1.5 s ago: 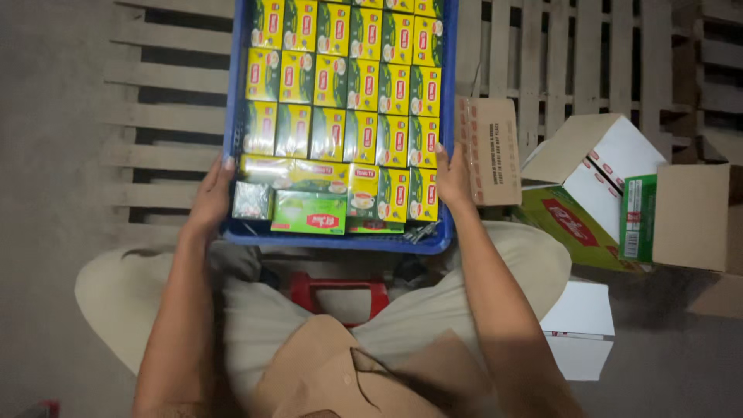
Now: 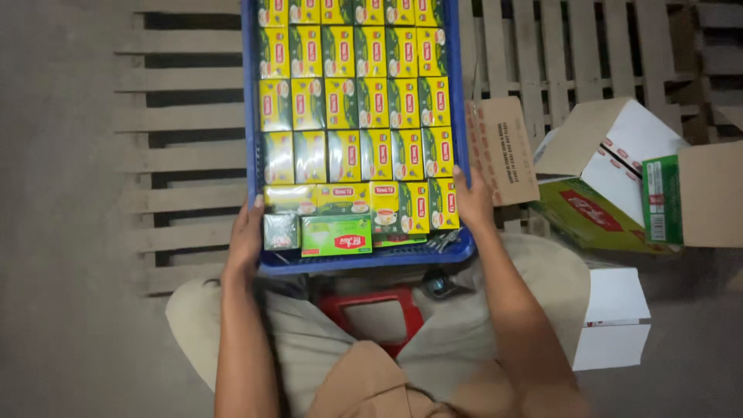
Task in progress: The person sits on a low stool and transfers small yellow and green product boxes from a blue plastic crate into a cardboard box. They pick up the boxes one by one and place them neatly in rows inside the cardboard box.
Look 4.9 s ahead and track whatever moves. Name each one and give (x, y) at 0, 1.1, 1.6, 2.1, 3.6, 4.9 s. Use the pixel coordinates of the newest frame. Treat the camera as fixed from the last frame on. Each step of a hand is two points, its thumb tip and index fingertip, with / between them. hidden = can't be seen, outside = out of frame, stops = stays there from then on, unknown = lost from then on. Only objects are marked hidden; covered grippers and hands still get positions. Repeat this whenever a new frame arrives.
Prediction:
left hand: (269, 191)/(265, 179) (260, 194)/(256, 187) (259, 196)/(254, 188) (258, 193)/(256, 187) (263, 194)/(254, 190) (289, 205)/(267, 202)
right hand: (453, 165)/(456, 168) (455, 190)/(451, 199) (453, 196)/(453, 196) (452, 195)/(450, 199) (454, 187)/(453, 189) (450, 192)/(450, 190)

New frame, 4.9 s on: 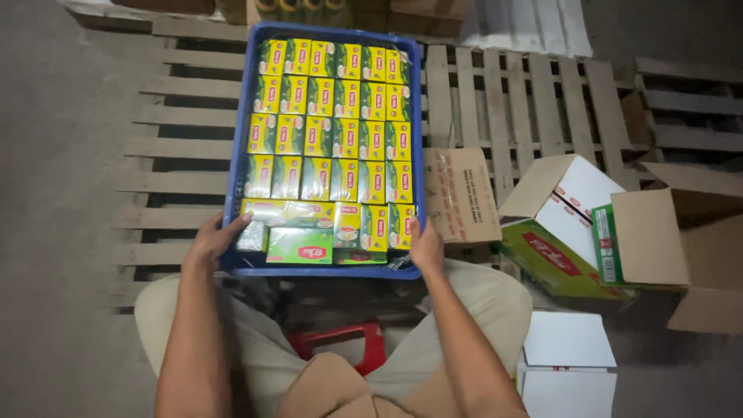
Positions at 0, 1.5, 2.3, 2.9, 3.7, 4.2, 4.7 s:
open brown cardboard box: (679, 244) (715, 237) (619, 163) (515, 173) (475, 170) (470, 173) (478, 175)
left hand: (263, 213)/(245, 212) (527, 223)/(540, 219) (591, 204)/(545, 156) (490, 218)/(454, 189) (468, 231)/(469, 205) (451, 237)/(448, 238) (428, 263)/(438, 245)
right hand: (415, 219)/(417, 220) (657, 267)/(677, 273) (553, 235)/(559, 244) (532, 252)/(547, 249) (503, 243)/(516, 232) (509, 218)/(518, 202) (496, 198)/(503, 189)

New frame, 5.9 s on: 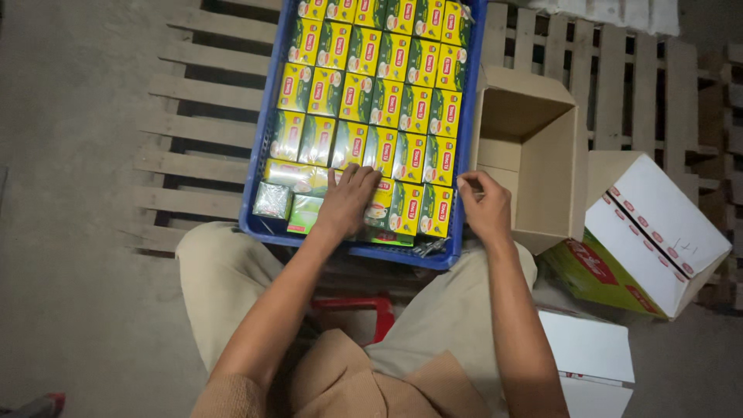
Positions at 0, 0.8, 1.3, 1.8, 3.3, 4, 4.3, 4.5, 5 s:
yellow and green tea box: (377, 202) (381, 195) (398, 180) (468, 190) (510, 145) (511, 145) stops
left hand: (364, 227)/(379, 179) (366, 228)/(382, 169) (394, 216)/(389, 140) (464, 226)/(467, 143) (491, 196)/(488, 197) (489, 198)/(488, 197) (484, 190)/(497, 177) (410, 177)/(425, 161) (391, 234)/(390, 197)
right hand: (460, 183)/(460, 178) (456, 187)/(453, 183) (449, 189)/(448, 184) (449, 211)/(466, 193) (518, 159)/(520, 141) (516, 158)/(518, 139) (513, 164)/(512, 149) (498, 177)/(491, 168) (500, 197)/(498, 192)

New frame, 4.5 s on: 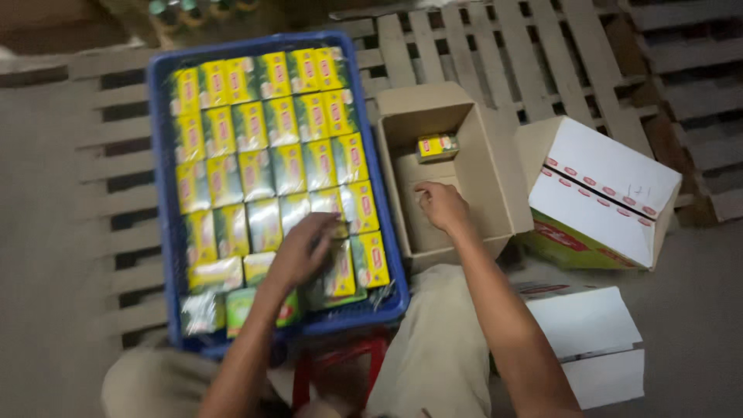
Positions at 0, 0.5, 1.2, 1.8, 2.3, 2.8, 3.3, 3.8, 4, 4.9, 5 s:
yellow and green tea box: (339, 269) (339, 269) (344, 284) (340, 281) (325, 290) (407, 256) (453, 193) (444, 163) stops
left hand: (330, 237)/(340, 216) (333, 300)/(318, 264) (356, 289)/(328, 257) (324, 280)/(327, 243) (296, 305)/(308, 261) (376, 281)/(382, 230) (409, 239)/(417, 209) (418, 235)/(414, 231) stops
right hand: (427, 196)/(419, 188) (426, 225)/(423, 220) (430, 220)/(425, 215) (430, 222)/(425, 217) (413, 229)/(407, 222) (400, 287)/(404, 230) (454, 210)/(453, 181) (453, 178)/(442, 154) (455, 173)/(439, 147) (445, 173)/(443, 151) (445, 180)/(444, 153)

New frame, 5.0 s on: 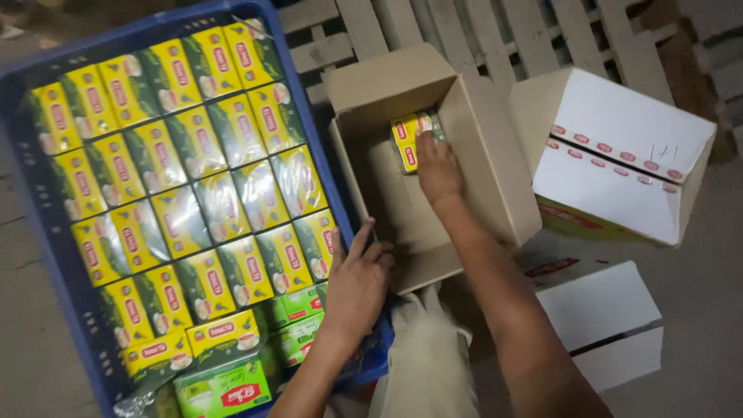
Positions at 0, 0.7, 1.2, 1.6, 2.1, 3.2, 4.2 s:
yellow and green tea box: (340, 328) (340, 328) (340, 328) (339, 316) (332, 321) (382, 365) (426, 177)
left hand: (395, 267)/(394, 266) (337, 382)/(327, 346) (348, 300)/(328, 294) (352, 290)/(322, 278) (341, 320)/(300, 293) (369, 383)/(345, 320) (419, 264)/(407, 246)
right hand: (425, 166)/(420, 133) (389, 263)/(388, 232) (449, 270)/(451, 249) (456, 269)/(455, 252) (451, 269)/(447, 255) (399, 391)/(392, 326) (435, 194)/(422, 161)

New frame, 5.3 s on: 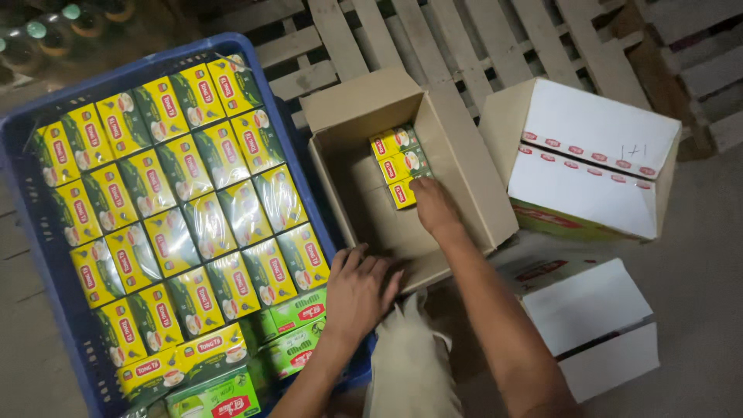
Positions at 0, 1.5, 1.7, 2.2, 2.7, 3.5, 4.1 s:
yellow and green tea box: (212, 351) (212, 351) (213, 349) (258, 333) (299, 342) (293, 352) (386, 271)
left hand: (401, 275)/(390, 266) (199, 404)/(187, 381) (214, 378)/(182, 353) (264, 359)/(217, 335) (297, 357)/(264, 323) (291, 394)/(262, 337) (365, 309)/(350, 257)
right hand: (414, 184)/(408, 185) (350, 317)/(345, 300) (349, 315)/(346, 299) (351, 311)/(349, 294) (351, 315)/(346, 299) (347, 332)/(342, 306) (401, 301)/(388, 251)

